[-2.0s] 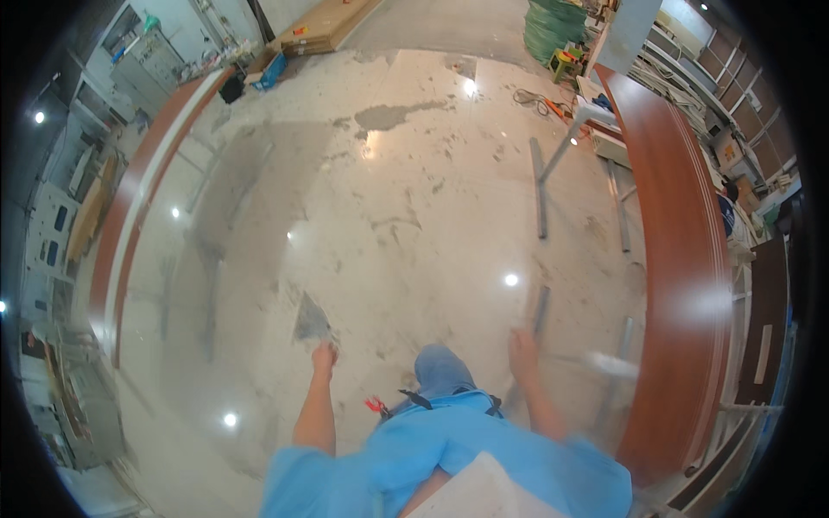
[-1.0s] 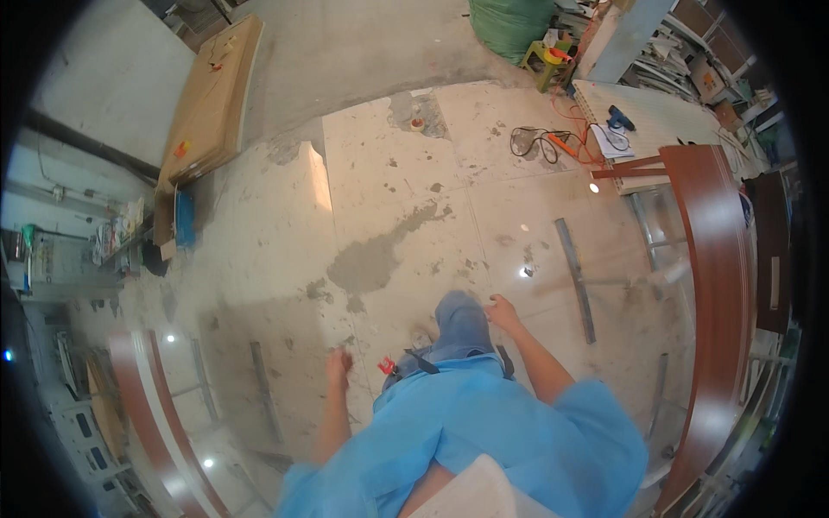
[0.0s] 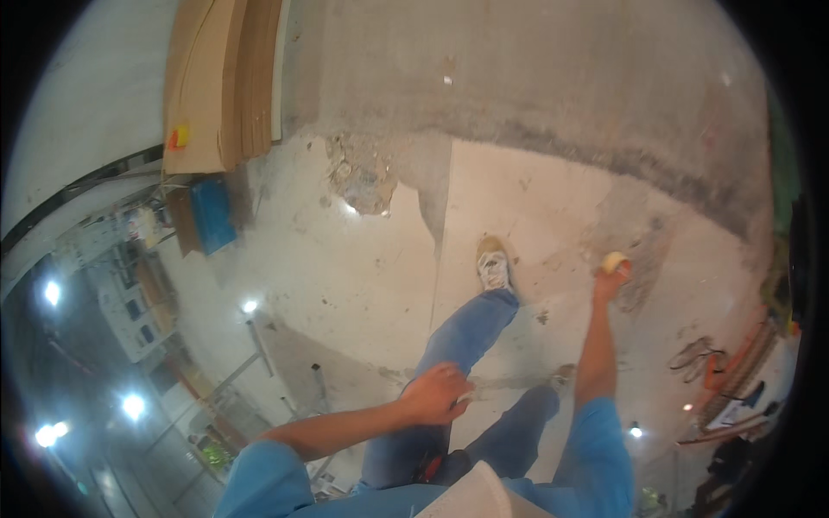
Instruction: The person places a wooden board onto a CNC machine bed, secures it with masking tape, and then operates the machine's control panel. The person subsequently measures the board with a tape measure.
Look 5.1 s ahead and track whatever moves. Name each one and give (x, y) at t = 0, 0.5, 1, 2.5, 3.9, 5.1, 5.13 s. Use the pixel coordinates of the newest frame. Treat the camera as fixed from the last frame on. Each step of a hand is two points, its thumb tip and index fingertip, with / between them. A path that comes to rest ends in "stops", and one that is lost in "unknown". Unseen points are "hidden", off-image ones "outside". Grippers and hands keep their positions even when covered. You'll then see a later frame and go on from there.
roll of cream masking tape: (617, 265) outside hidden hidden outside outside outside
left hand: (466, 399)/(469, 385) (368, 190)/(375, 186) (295, 145)/(310, 161) outside/(147, 16) outside outside outside
right hand: (608, 273)/(619, 268) (525, 32)/(536, 33) outside outside outside outside outside

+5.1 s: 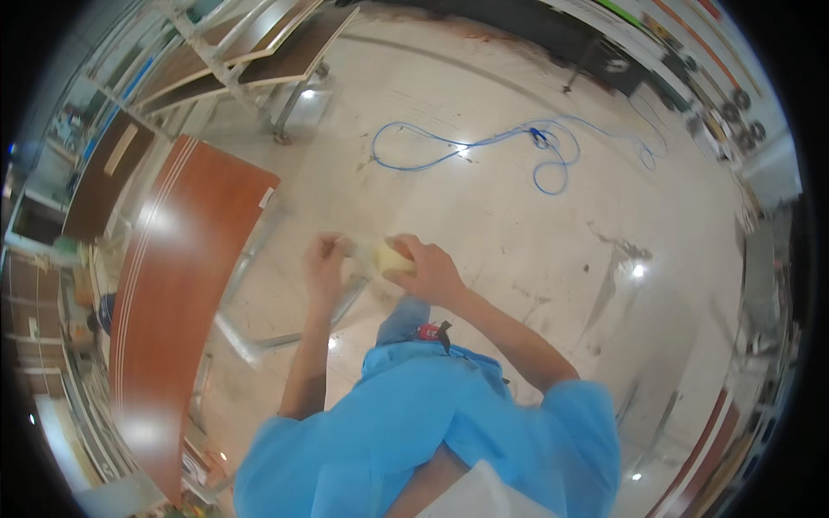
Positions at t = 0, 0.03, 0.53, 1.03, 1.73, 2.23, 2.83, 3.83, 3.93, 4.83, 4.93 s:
roll of cream masking tape: (392, 256) (392, 240) (446, 59) outside outside outside outside (187, 16) (181, 22) (148, 47) (145, 50)
left hand: (354, 249)/(356, 247) (353, 229)/(354, 227) (426, 45)/(427, 44) outside outside outside outside (184, 19)/(183, 20) (180, 23)/(180, 24) (147, 48)/(147, 49) (144, 50)/(144, 52)
right hand: (395, 279)/(399, 242) (392, 259)/(396, 222) (439, 69)/(452, 61) outside outside outside outside (219, 23)/(219, 24) (200, 26)/(201, 28) (174, 42)/(177, 44) (158, 45)/(159, 46)

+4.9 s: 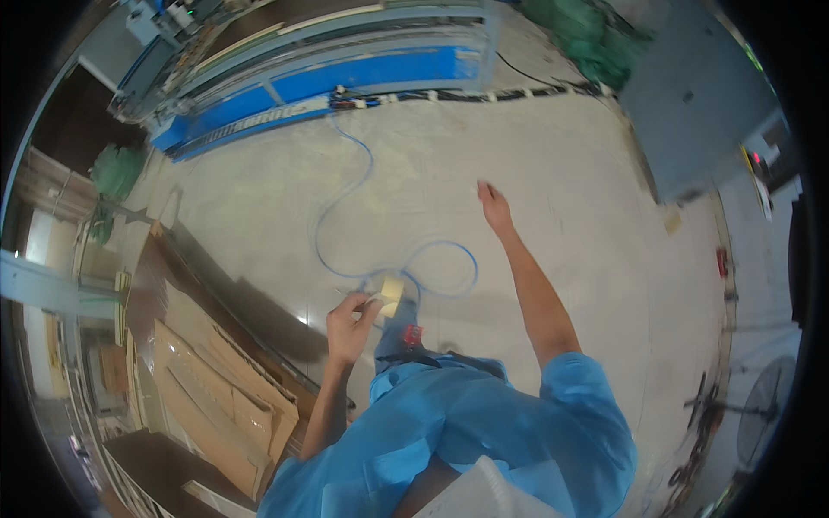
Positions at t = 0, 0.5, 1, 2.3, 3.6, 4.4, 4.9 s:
roll of cream masking tape: (391, 293) (312, 125) (291, 77) (280, 22) (317, 13) (367, 0) (398, 1)
left hand: (378, 304)/(372, 299) (301, 129)/(301, 132) (286, 81)/(283, 82) (272, 14)/(272, 15) (286, 28)/(278, 28) stops
right hand: (484, 191)/(482, 190) (384, 59)/(397, 58) (382, 6)/outside (286, 27)/(287, 34) (311, 14)/(320, 15) outside/(370, 0) (393, 2)/(403, 2)

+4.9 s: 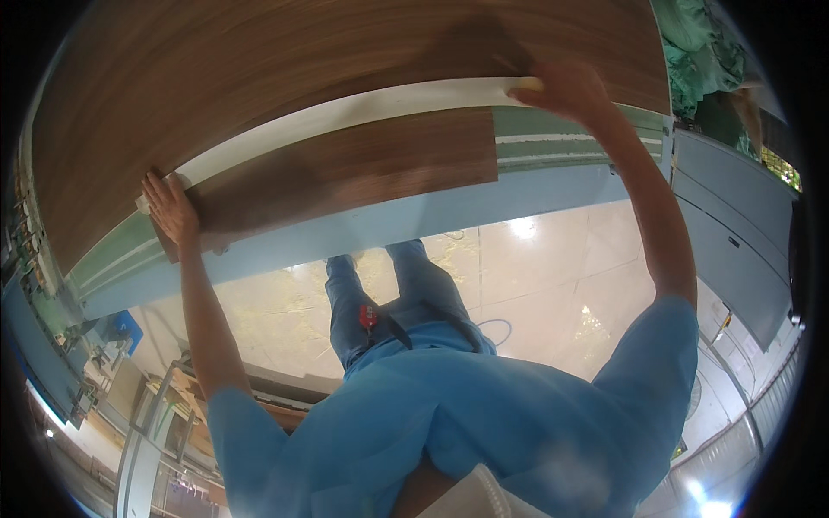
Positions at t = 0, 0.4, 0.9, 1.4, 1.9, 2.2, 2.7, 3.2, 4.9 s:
roll of cream masking tape: (528, 89) (555, 95) (558, 107) (566, 174) (467, 392) (496, 371) (644, 347) (701, 349) hidden
left hand: (171, 177)/(147, 172) (311, 125)/(288, 96) (488, 83)/(460, 43) (473, 79)/(446, 40) (235, 143)/(207, 144) (537, 280)/(538, 269) (638, 354)/(641, 348) (695, 349)/(699, 347) unknown
right hand: (517, 97)/(542, 93) (505, 93)/(510, 89) (493, 86)/(498, 84) (580, 183)/(580, 181) (486, 384)/(484, 385) (507, 365)/(506, 364) (642, 359)/(639, 348) (588, 378)/(584, 376) (724, 327)/(729, 324)

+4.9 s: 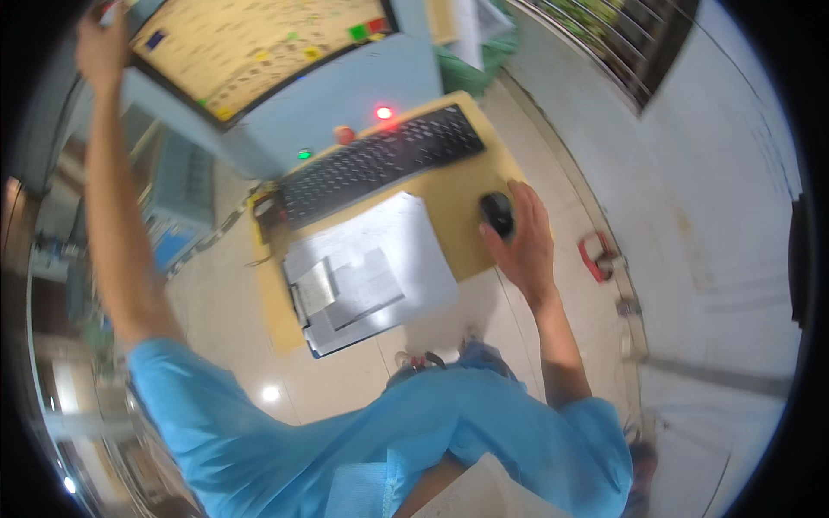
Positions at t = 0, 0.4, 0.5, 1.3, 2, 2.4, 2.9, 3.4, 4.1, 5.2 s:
right hand: (496, 225)/(517, 188) (476, 216)/(482, 187) (482, 214)/(484, 190) (485, 213)/(487, 192) (485, 210)/(489, 189) (484, 211)/(488, 191) (486, 211)/(489, 190) (490, 207)/(494, 186) stops

